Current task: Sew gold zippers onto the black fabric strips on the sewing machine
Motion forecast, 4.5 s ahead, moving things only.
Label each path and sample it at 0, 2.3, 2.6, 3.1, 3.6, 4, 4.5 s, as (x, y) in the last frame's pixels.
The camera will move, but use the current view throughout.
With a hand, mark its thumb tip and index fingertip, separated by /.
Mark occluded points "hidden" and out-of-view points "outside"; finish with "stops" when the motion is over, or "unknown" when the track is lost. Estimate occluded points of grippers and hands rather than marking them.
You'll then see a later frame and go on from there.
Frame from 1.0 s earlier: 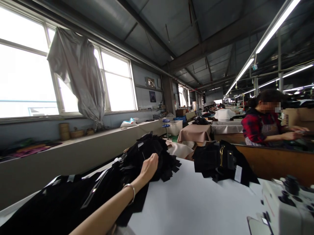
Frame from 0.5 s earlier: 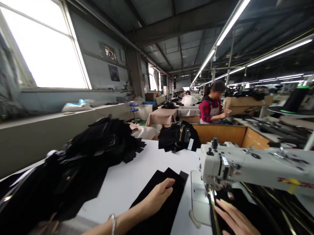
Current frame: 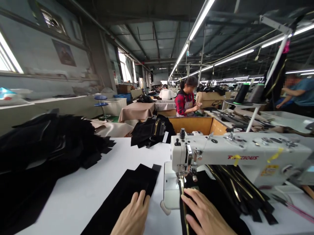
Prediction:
plain black fabric panel: (125, 204) (143, 207) (155, 204) (158, 198) stops
black panel with attached gold zipper: (209, 206) hidden (208, 204) (208, 200) stops
left hand: (132, 225)/(148, 199) (161, 219)/(170, 194) (173, 205)/(181, 195) (171, 205)/(182, 190) (172, 201)/(182, 188) (172, 202)/(182, 189) (171, 202)/(183, 186)

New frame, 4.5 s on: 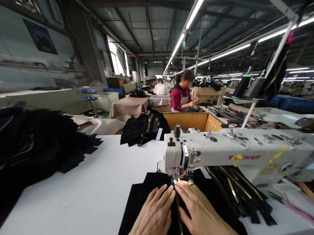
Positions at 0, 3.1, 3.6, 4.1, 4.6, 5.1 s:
plain black fabric panel: (147, 205) hidden (147, 210) (148, 198) (148, 196) (150, 188)
black panel with attached gold zipper: (203, 204) hidden (208, 210) (205, 199) (204, 196) (202, 190)

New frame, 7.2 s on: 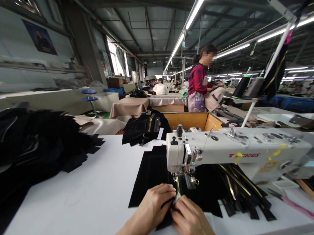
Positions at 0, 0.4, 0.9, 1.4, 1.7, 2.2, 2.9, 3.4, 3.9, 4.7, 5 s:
plain black fabric panel: (152, 179) (153, 178) (153, 178) (153, 177) (153, 177) (154, 177) (153, 177) (153, 172) stops
black panel with attached gold zipper: (200, 185) (200, 184) (200, 182) (200, 180) (199, 181) (200, 180) (200, 179) (201, 175) stops
left hand: (172, 197)/(179, 197) (171, 200)/(179, 201) (172, 201)/(180, 200) (171, 194)/(177, 194) (168, 197)/(180, 196) (178, 203)/(182, 203) (175, 200)/(184, 199) (171, 192)/(180, 194) (170, 192)/(177, 195) (171, 186)/(176, 191) (174, 190)/(177, 192)
right hand: (178, 213)/(173, 219) (179, 220)/(174, 226) (184, 196)/(178, 196) (186, 195)/(176, 193) (186, 195)/(176, 194) (190, 190)/(182, 192) (188, 193)/(180, 196) (190, 190)/(178, 188) (189, 188)/(180, 190) (180, 183)/(178, 186) (188, 176)/(184, 179)

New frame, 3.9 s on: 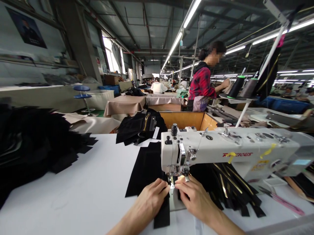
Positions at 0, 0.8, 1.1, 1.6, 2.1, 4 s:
plain black fabric panel: (147, 172) (147, 170) (147, 170) (147, 172) (147, 168) (124, 182)
black panel with attached gold zipper: (195, 176) (194, 175) (193, 175) (194, 175) (192, 174) (152, 154)
left hand: (164, 192)/(171, 195) (165, 187)/(170, 191) (168, 190)/(171, 192) (165, 190)/(170, 194) (167, 190)/(175, 185) (149, 186)/(149, 174)
right hand: (183, 187)/(174, 190) (174, 183)/(172, 185) (183, 175)/(179, 179) (176, 187)/(171, 190) (177, 182)/(173, 185) (180, 179)/(177, 178)

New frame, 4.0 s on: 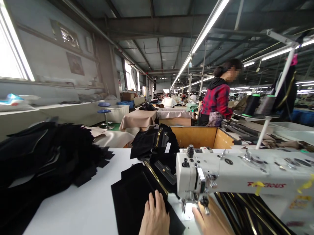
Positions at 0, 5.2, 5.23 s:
plain black fabric panel: (137, 202) (147, 144) (147, 144)
black panel with attached gold zipper: (166, 173) (169, 140) (169, 140)
left hand: (162, 211)/(162, 196) outside outside
right hand: (197, 207)/(194, 204) outside outside

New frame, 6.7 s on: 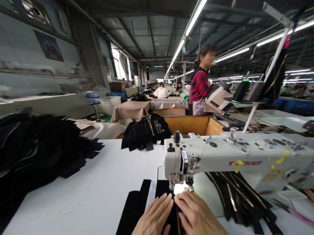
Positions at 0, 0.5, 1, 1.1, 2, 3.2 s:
left hand: (161, 223)/(175, 201) (161, 220)/(175, 199) (161, 221)/(177, 199) (161, 222)/(176, 199) (164, 214)/(179, 196) (163, 213)/(178, 196)
right hand: (185, 213)/(173, 205) (185, 213)/(175, 208) (185, 214)/(174, 207) (185, 214)/(174, 207) (184, 205)/(174, 196) (184, 205)/(173, 195)

